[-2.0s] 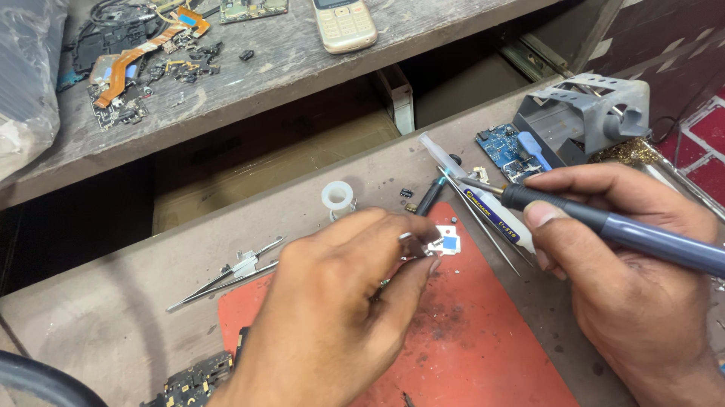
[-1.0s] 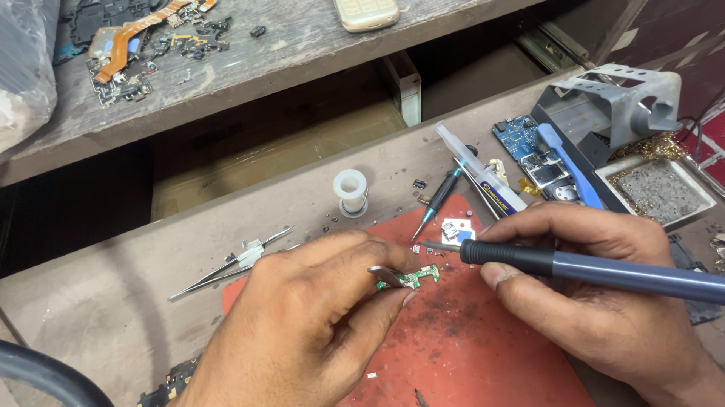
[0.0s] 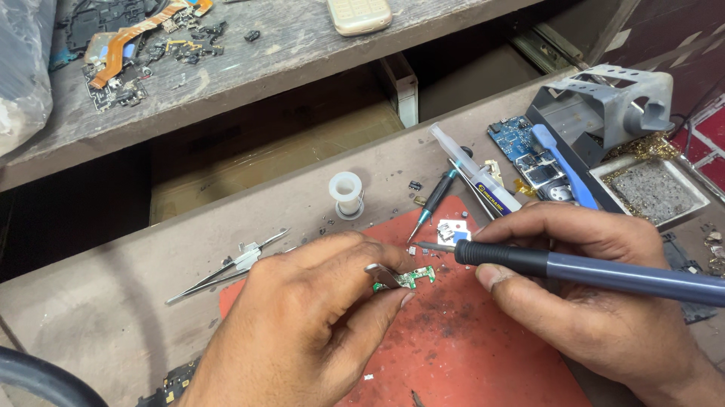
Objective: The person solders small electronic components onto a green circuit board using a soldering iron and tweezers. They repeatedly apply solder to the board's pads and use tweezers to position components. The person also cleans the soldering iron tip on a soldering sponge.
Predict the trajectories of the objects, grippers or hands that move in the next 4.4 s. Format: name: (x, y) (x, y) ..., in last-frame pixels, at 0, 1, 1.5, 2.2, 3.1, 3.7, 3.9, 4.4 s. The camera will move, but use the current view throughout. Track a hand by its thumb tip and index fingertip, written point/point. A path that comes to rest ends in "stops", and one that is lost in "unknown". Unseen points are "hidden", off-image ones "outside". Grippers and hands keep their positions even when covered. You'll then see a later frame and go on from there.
blue-handled soldering iron: (564, 267) (566, 267) (566, 268) (565, 264) (574, 256) stops
black and silver tweezers: (383, 275) (372, 277) (369, 275) (370, 265) (412, 309) (417, 304) (414, 301) (388, 287)
left hand: (396, 305)/(403, 273) (390, 304)/(397, 274) (390, 307)/(395, 278) (388, 300)/(399, 266) (400, 320)/(391, 308) (397, 312)/(391, 305) (394, 313)/(403, 289) (386, 311)/(384, 275)
right hand: (493, 278)/(478, 248) (497, 276)/(480, 246) (493, 276)/(478, 246) (492, 271)/(479, 241) (503, 260)/(493, 226) stops

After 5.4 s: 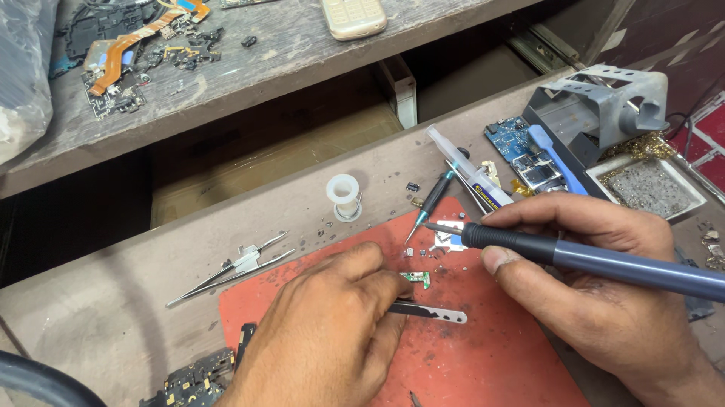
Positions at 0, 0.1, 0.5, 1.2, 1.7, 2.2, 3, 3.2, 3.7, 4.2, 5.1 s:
blue-handled soldering iron: (570, 254) (568, 255) (567, 256) (569, 256) (569, 255) (569, 256) (571, 256) (571, 256) (638, 224) outside outside
black and silver tweezers: (410, 310) (408, 308) (411, 310) (394, 296) (394, 295) (392, 295) (383, 280) (380, 277) (385, 169) (674, 36) (670, 60)
small green circuit board: (411, 278) (413, 278) (412, 278) (410, 281) (409, 283) (404, 285) (399, 286) (395, 284) (397, 272) stops
left hand: (392, 324)/(397, 302) (391, 320)/(398, 298) (393, 321)/(401, 297) (372, 309)/(398, 276) (374, 309)/(398, 273) (370, 308)/(400, 272) (387, 304)/(380, 278) (391, 305)/(383, 274) (385, 202)/(396, 176) (648, 67)/(661, 43) (632, 81)/(647, 60)
right hand: (499, 260)/(488, 226) (497, 258)/(487, 225) (497, 260)/(487, 229) (497, 260)/(487, 230) (498, 261)/(487, 231) (497, 260)/(487, 230) (498, 260)/(487, 228) (501, 261)/(489, 228) (546, 224)/(551, 192) outside (674, 138)/(699, 125)

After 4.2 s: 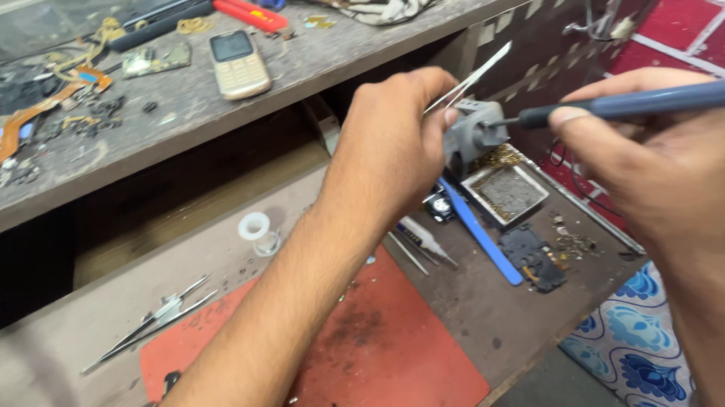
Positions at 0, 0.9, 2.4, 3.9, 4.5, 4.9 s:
blue-handled soldering iron: (612, 107) (547, 136) hidden hidden hidden (368, 188)
black and silver tweezers: (464, 84) (471, 100) (94, 248) (76, 266) (266, 113) (329, 47)
left hand: (454, 107)/(459, 89) (450, 117)/(459, 100) outside outside outside outside
right hand: (564, 115)/(571, 108) (499, 154)/(517, 142) (72, 274)/(86, 262) (56, 294)/(67, 282) (275, 98)/(249, 90) (325, 61)/(298, 56)

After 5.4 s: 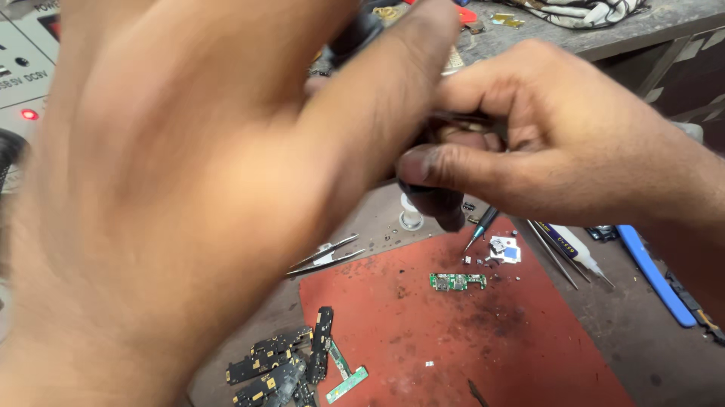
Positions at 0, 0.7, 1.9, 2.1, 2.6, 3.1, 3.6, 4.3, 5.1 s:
black and silver tweezers: (464, 122) (492, 129) (547, 259) (545, 269) (545, 269) (548, 283) (547, 288) stops
black hot air gun with hose: (391, 119) (383, 118) (358, 177) (354, 180) (348, 185) (346, 186) (348, 188) (363, 196) (375, 195)
left hand: (348, 160)/(349, 83) (435, 188)/(367, 35) (423, 232)/(370, 134) (418, 236)/(370, 144) (417, 243)/(370, 157) (414, 241)/(365, 159) (415, 245)/(366, 160) (437, 260)/(384, 172) (440, 269)/(392, 185)
right hand: (414, 176)/(391, 168) (434, 178)/(417, 143) (525, 287)/(513, 250) (520, 291)/(510, 265) (522, 295)/(513, 262) (519, 301)/(512, 273) (515, 303)/(510, 275) (515, 297)/(512, 275) (521, 301)/(526, 277)

